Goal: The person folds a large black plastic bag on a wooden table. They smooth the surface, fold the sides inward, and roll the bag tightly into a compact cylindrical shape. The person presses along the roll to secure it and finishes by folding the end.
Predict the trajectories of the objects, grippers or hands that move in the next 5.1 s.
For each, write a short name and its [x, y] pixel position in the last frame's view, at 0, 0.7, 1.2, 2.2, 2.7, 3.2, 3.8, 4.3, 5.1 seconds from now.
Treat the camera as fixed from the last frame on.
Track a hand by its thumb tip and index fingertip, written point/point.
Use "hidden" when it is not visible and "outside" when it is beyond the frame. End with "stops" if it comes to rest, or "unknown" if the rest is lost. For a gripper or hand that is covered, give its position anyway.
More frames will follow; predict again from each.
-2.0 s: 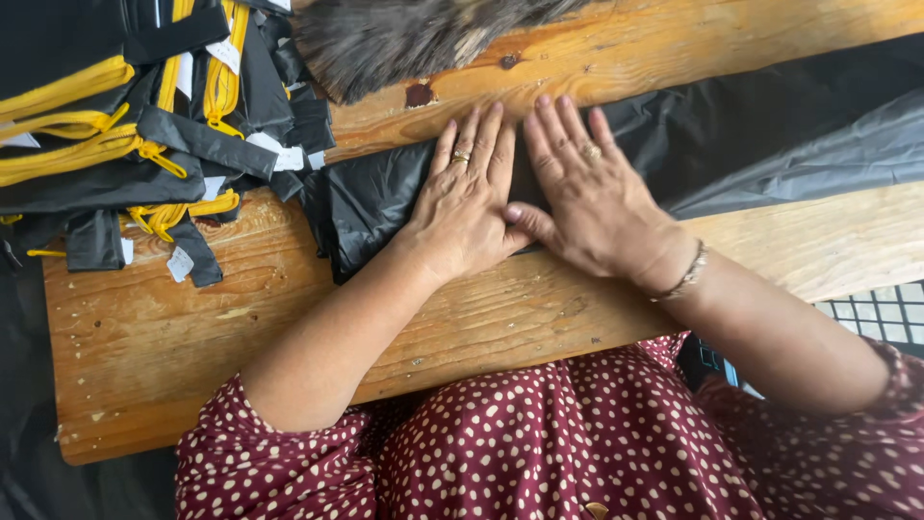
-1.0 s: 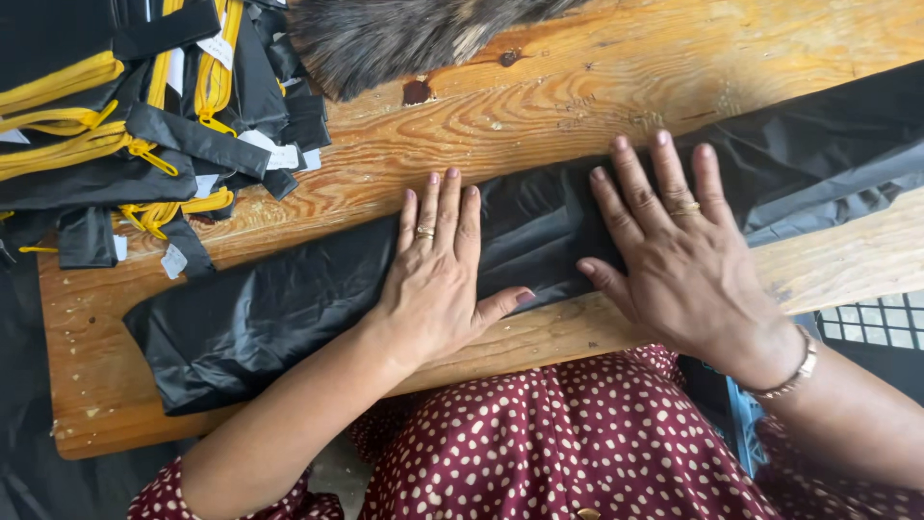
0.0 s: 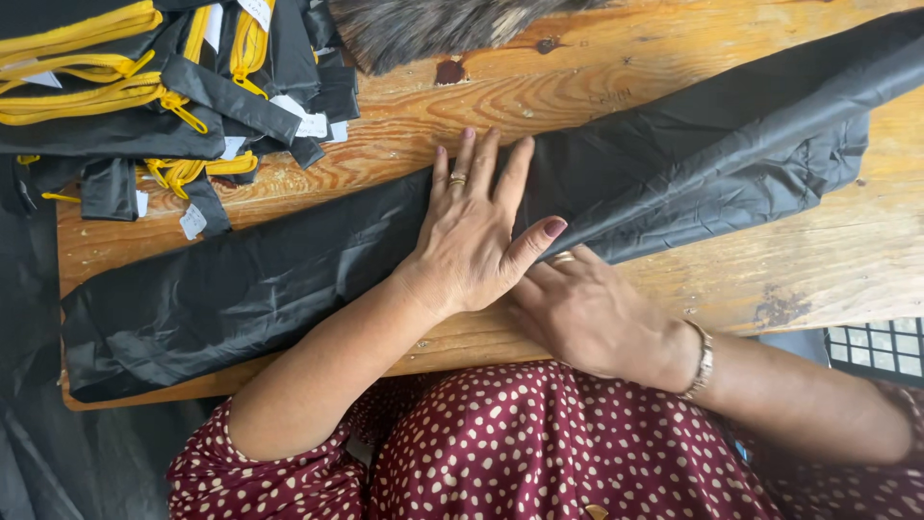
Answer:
long folded black plastic bag: [484, 217] [492, 205] [502, 206] [504, 211] stops
left hand: [558, 227]/[522, 140] [556, 225]/[560, 156] [555, 251]/[528, 155] [567, 251]/[526, 154] [555, 249]/[519, 156] [553, 250]/[533, 155] [546, 256]/[520, 154] [471, 216]/[407, 146] [440, 207]/[390, 123]
right hand: [504, 309]/[518, 292] [651, 225]/[690, 261] [501, 255]/[526, 147] [632, 204]/[679, 116] [527, 249]/[540, 152] [491, 254]/[505, 154] [515, 243]/[529, 152] [526, 237]/[539, 151] [533, 231]/[547, 144]

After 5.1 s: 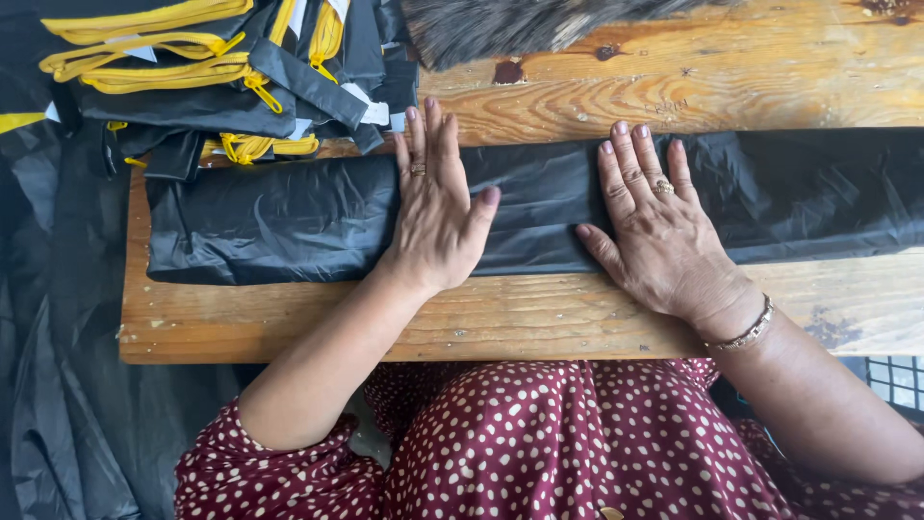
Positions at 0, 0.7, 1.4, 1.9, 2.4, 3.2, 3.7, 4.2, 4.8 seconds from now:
long folded black plastic bag: [560, 207] [553, 204] [509, 228] [489, 237] [412, 250] [423, 233] [410, 239] [394, 241] [365, 242]
left hand: [495, 195]/[451, 111] [531, 218]/[490, 131] [673, 248]/[619, 132] [628, 267]/[606, 166] [548, 240]/[526, 163] [615, 257]/[611, 169] [601, 250]/[596, 168] [585, 251]/[576, 170] [631, 248]/[615, 160]
right hand: [580, 229]/[604, 144] [615, 220]/[663, 132] [526, 274]/[543, 180] [626, 258]/[672, 177] [544, 263]/[574, 185] [551, 281]/[572, 183] [648, 219]/[713, 133] [655, 194]/[715, 120] [651, 203]/[682, 151]

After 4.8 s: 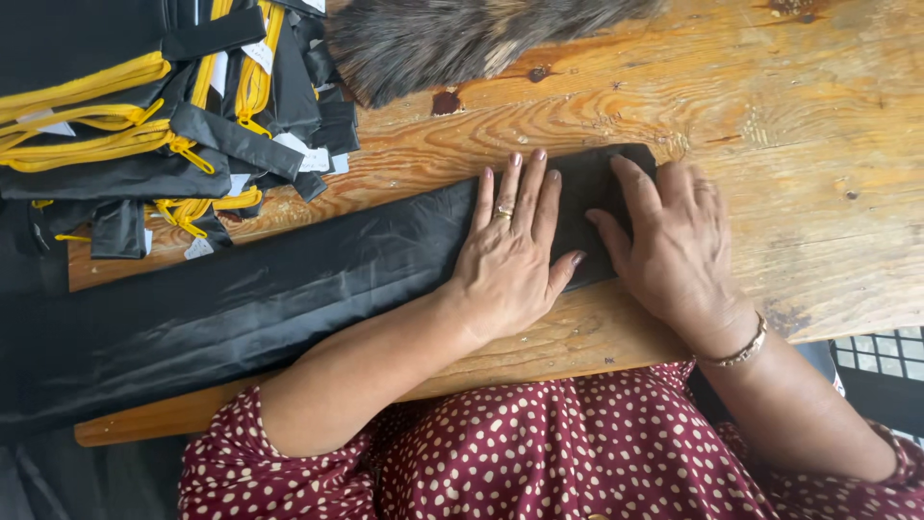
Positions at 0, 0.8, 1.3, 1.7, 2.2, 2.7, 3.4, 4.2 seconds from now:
long folded black plastic bag: [318, 285] [314, 287] [318, 281] [316, 285] [314, 277] [316, 278] [487, 230] [498, 220]
left hand: [585, 257]/[557, 172] [576, 258]/[560, 176] [585, 260]/[567, 172] [582, 253]/[555, 170] [582, 244]/[553, 163] [595, 245]/[565, 158] [575, 256]/[552, 166] [567, 248]/[553, 164]
right hand: [597, 211]/[619, 157] [535, 264]/[556, 168] [552, 246]/[571, 143] [567, 198]/[605, 106] [594, 166]/[653, 115] [600, 187]/[636, 157] [498, 258]/[508, 159] [476, 235]/[473, 151]

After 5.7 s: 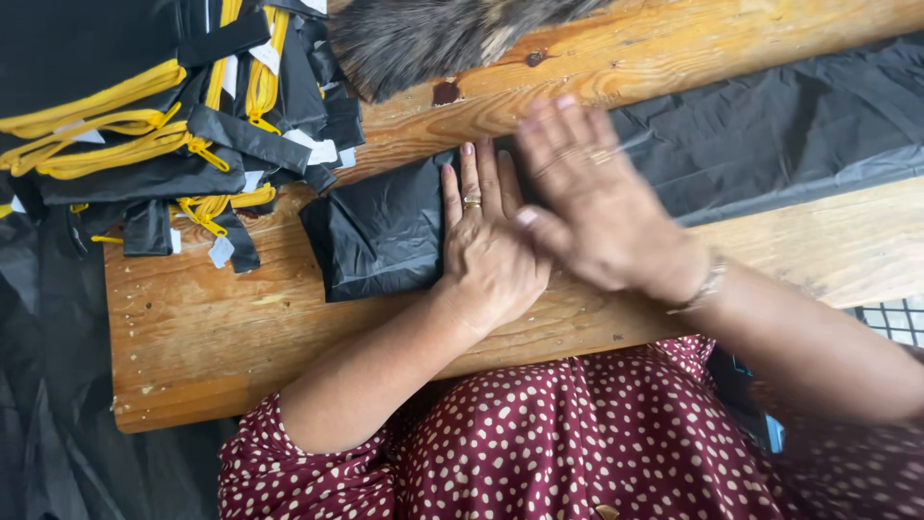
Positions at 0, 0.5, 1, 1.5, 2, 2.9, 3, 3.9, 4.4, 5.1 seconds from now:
long folded black plastic bag: [700, 152] [735, 145] [735, 147] [741, 149] [762, 151] [773, 144] [781, 143] [771, 149] [779, 148] [658, 199]
left hand: [556, 223]/[507, 152] [528, 208]/[481, 142] [527, 210]/[481, 146] [526, 215]/[488, 150] [535, 217]/[506, 149] [555, 214]/[494, 145] [561, 215]/[493, 145] [579, 219]/[528, 138] [575, 257]/[518, 150] [596, 280]/[530, 177]
right hand: [531, 212]/[532, 120] [608, 174]/[638, 91] [602, 181]/[629, 100] [508, 204]/[503, 134] [534, 214]/[523, 145] [639, 162]/[682, 81] [647, 157]/[697, 77] [544, 209]/[546, 127] [657, 157]/[702, 78] [553, 222]/[593, 137]

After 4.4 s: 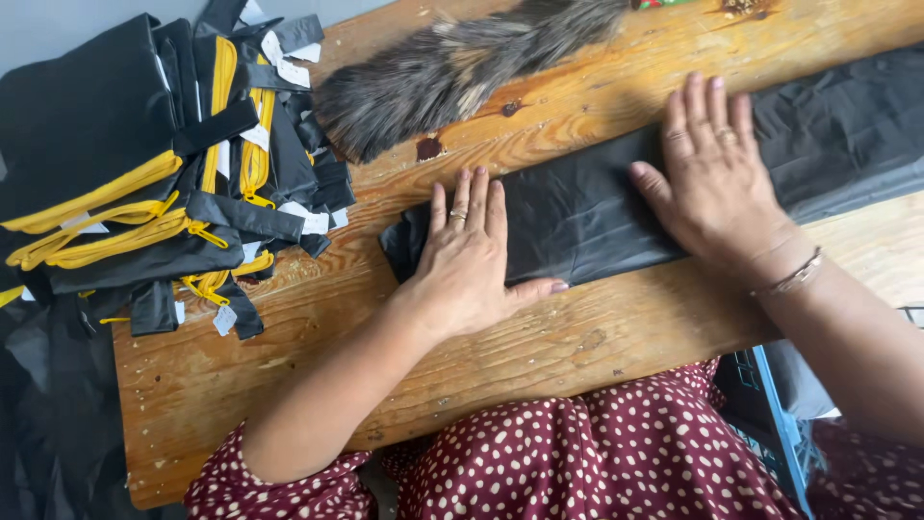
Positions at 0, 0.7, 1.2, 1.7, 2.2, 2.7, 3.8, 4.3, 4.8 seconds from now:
long folded black plastic bag: [744, 162] [634, 220] [597, 228] [526, 249] [472, 245] [466, 245] [481, 250] [476, 255] [476, 257]
left hand: [561, 279]/[495, 178] [581, 305]/[509, 206] [565, 320]/[501, 217] [507, 354]/[422, 249] [527, 235]/[465, 180] [488, 227]/[473, 174] [530, 264]/[510, 195] [540, 274]/[497, 198] [541, 281]/[518, 205]
right hand: [630, 175]/[666, 96] [535, 249]/[566, 165] [605, 212]/[650, 126] [580, 274]/[590, 183] [485, 321]/[477, 244] [517, 323]/[497, 293] [545, 316]/[560, 312] [612, 186]/[633, 109] [504, 256]/[494, 176]

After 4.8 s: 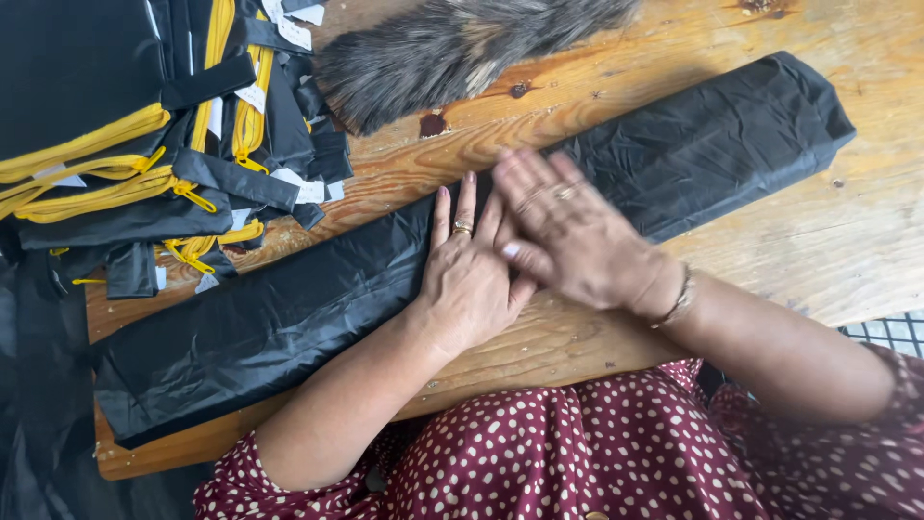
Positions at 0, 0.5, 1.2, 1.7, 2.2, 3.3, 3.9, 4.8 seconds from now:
long folded black plastic bag: [479, 243] [474, 241] [409, 280] [365, 341] [339, 340] [340, 338] [305, 353] [316, 343]
left hand: [543, 270]/[525, 192] [542, 266]/[519, 188] [558, 201]/[529, 173] [494, 279]/[466, 209] [523, 271]/[500, 189] [525, 257]/[507, 181] [531, 267]/[496, 191] [576, 271]/[532, 167]
right hand: [509, 243]/[503, 161] [539, 219]/[552, 124] [569, 165]/[589, 137] [526, 258]/[535, 175] [525, 218]/[537, 138] [597, 190]/[648, 204] [549, 218]/[569, 209] [570, 230]/[583, 230]

